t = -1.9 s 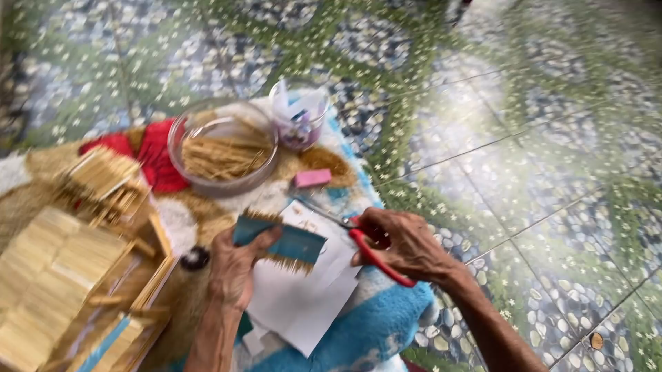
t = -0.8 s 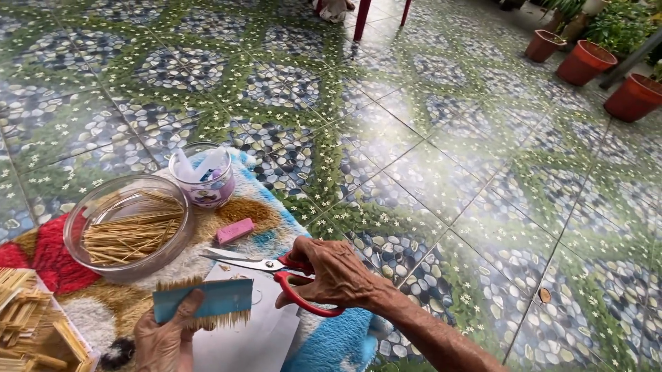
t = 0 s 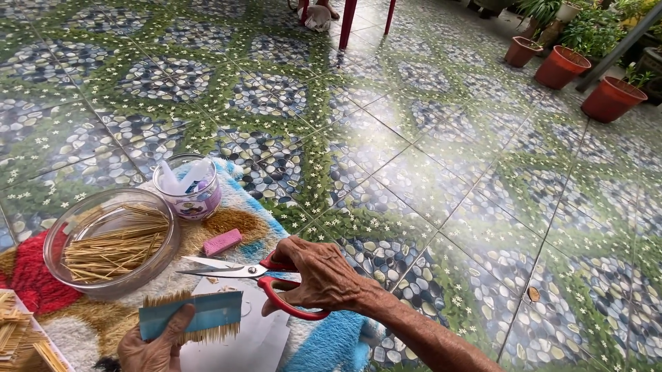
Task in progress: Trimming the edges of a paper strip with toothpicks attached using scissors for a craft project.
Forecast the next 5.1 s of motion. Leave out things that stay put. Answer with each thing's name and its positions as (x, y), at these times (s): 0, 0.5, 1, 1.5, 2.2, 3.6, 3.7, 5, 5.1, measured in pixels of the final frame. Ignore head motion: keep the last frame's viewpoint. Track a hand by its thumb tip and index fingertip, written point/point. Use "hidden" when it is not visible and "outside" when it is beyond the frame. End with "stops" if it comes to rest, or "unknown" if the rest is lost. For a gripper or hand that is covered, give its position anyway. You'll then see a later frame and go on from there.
red-handled scissors: (253, 271) (252, 267) (235, 287) (223, 296) (270, 263) (239, 266) (242, 263) (237, 291) (235, 294)
blue paper strip with toothpicks: (192, 315) (200, 314) (201, 312) (199, 320) (175, 309) (201, 311) (203, 311) (204, 315) (206, 316)
left hand: (188, 303)/(176, 313) (208, 296)/(188, 301) (200, 303)/(189, 308) (202, 305)/(200, 308) (169, 306)/(164, 303) (209, 329)/(218, 305) (210, 329)/(217, 311) (208, 299)/(199, 309) (213, 300)/(201, 309)
right hand: (266, 313)/(277, 266) (261, 298)/(266, 261) (249, 315)/(255, 279) (238, 322)/(243, 288) (272, 301)/(281, 275) (235, 292)/(240, 291) (237, 292)/(241, 291) (247, 316)/(253, 283) (245, 319)/(251, 285)

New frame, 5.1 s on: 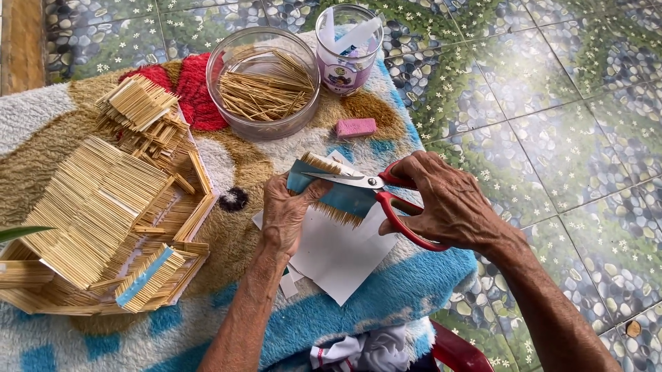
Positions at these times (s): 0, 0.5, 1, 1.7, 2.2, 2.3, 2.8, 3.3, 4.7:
red-handled scissors: (374, 183) (390, 184) (382, 193) (379, 198) (375, 197) (375, 196) (373, 197) stops
blue paper strip with toothpicks: (332, 191) (336, 198) (338, 202) (338, 201) (334, 202) stops
left hand: (344, 179)/(328, 182) (334, 181)/(322, 180) (341, 183)/(330, 175) (341, 183)/(327, 176) (344, 183)/(328, 176) (342, 184)/(326, 177) (333, 188)/(316, 183) (333, 184)/(312, 182) (332, 189)/(311, 185)
right hand: (377, 212)/(392, 182) (388, 229)/(399, 185) (387, 238)/(392, 198) (381, 235)/(394, 212) (378, 233)/(391, 212) (377, 230)/(393, 212) (378, 230)/(388, 213) (374, 232)/(389, 213) (376, 231)/(391, 218)

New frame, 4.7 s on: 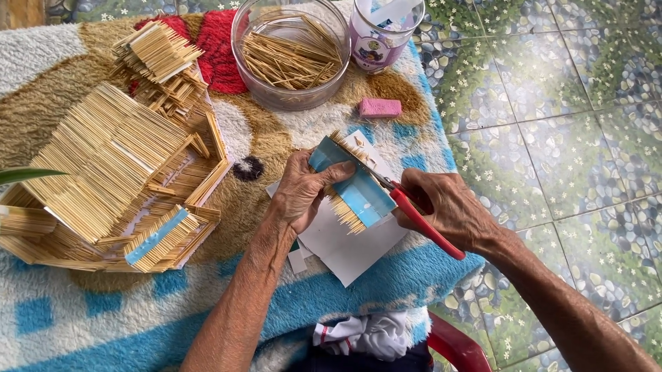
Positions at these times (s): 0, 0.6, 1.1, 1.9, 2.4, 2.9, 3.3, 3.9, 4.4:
left hand: (357, 167)/(334, 161) (359, 164)/(339, 156) (357, 161)/(336, 161) (356, 161)/(342, 155) (348, 160)/(334, 148) (357, 157)/(341, 146) (346, 157)/(334, 160) (360, 165)/(351, 155) (362, 164)/(356, 150)
right hand: (394, 215)/(409, 204) (388, 217)/(404, 196) (392, 213)/(410, 199) (383, 211)/(402, 196) (388, 215)/(406, 202) (382, 212)/(400, 191) (388, 214)/(407, 197) stops

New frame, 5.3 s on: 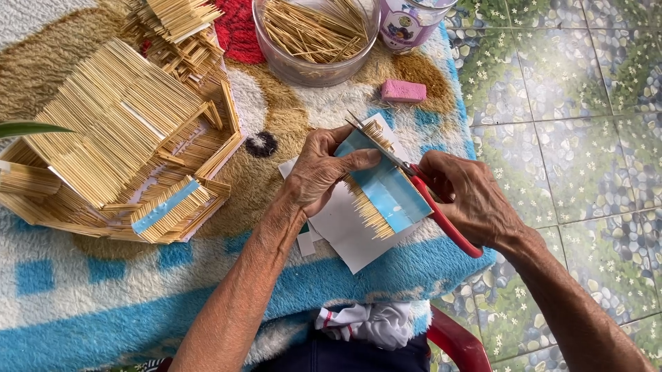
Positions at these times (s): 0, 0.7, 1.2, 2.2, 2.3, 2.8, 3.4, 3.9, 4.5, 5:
blue paper strip with toothpicks: (381, 182) (388, 185) (388, 187) (385, 188) (385, 187) (391, 190) stops
left hand: (397, 154)/(387, 138) (393, 151)/(388, 142) (386, 151)/(381, 147) (388, 153)/(378, 152) (389, 153)/(382, 152) (375, 152)/(371, 156) (379, 149)/(378, 152) stops

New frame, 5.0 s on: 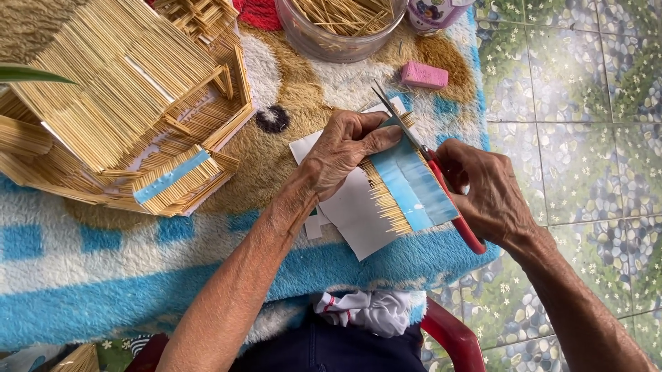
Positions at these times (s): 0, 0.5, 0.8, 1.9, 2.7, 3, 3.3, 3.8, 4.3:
red-handled scissors: (426, 155) (429, 156) (423, 155) (423, 157) (426, 158) (425, 159) (423, 155) (423, 157) (439, 161)
blue paper strip with toothpicks: (408, 179) (407, 182) (406, 180) (406, 183) (407, 189) (408, 189) (406, 190) (406, 192) (417, 205)
left hand: (398, 129)/(395, 140) (402, 137)/(412, 135) (407, 132)/(405, 142) (412, 139)/(409, 149) (421, 141)/(422, 144) (421, 144)/(422, 147) (422, 145)/(421, 148) (414, 144)/(415, 148) (424, 153)/(422, 160)

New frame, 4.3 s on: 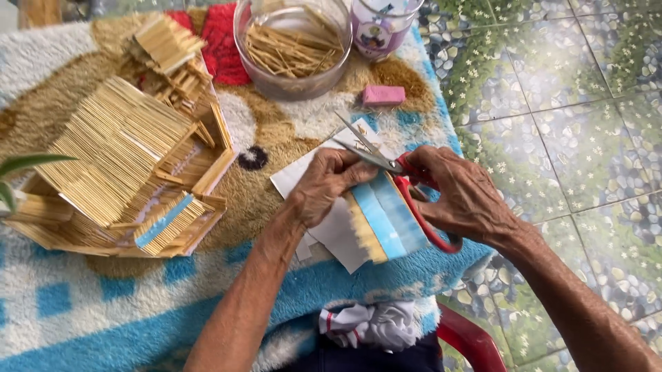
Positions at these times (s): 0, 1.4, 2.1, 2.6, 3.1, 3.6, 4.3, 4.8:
red-handled scissors: (397, 168) (390, 234) (374, 204) (360, 261) (360, 261) (360, 261) (360, 261) (366, 235)
blue paper strip with toothpicks: (383, 212) (354, 263) (331, 272) outside outside outside outside (324, 327)
left hand: (376, 163)/(382, 170) (338, 216)/(341, 221) (299, 232)/(306, 234) (323, 351)/(325, 337) outside/(332, 349) (330, 364)/(334, 339) (320, 329)/(324, 341) (289, 275)/(293, 287)
right hand: (400, 197)/(405, 174) (397, 273)/(410, 245) (378, 237)/(396, 206) outside/(331, 338) outside (339, 351)/(335, 344) (403, 239)/(401, 227) (395, 246)/(404, 214)

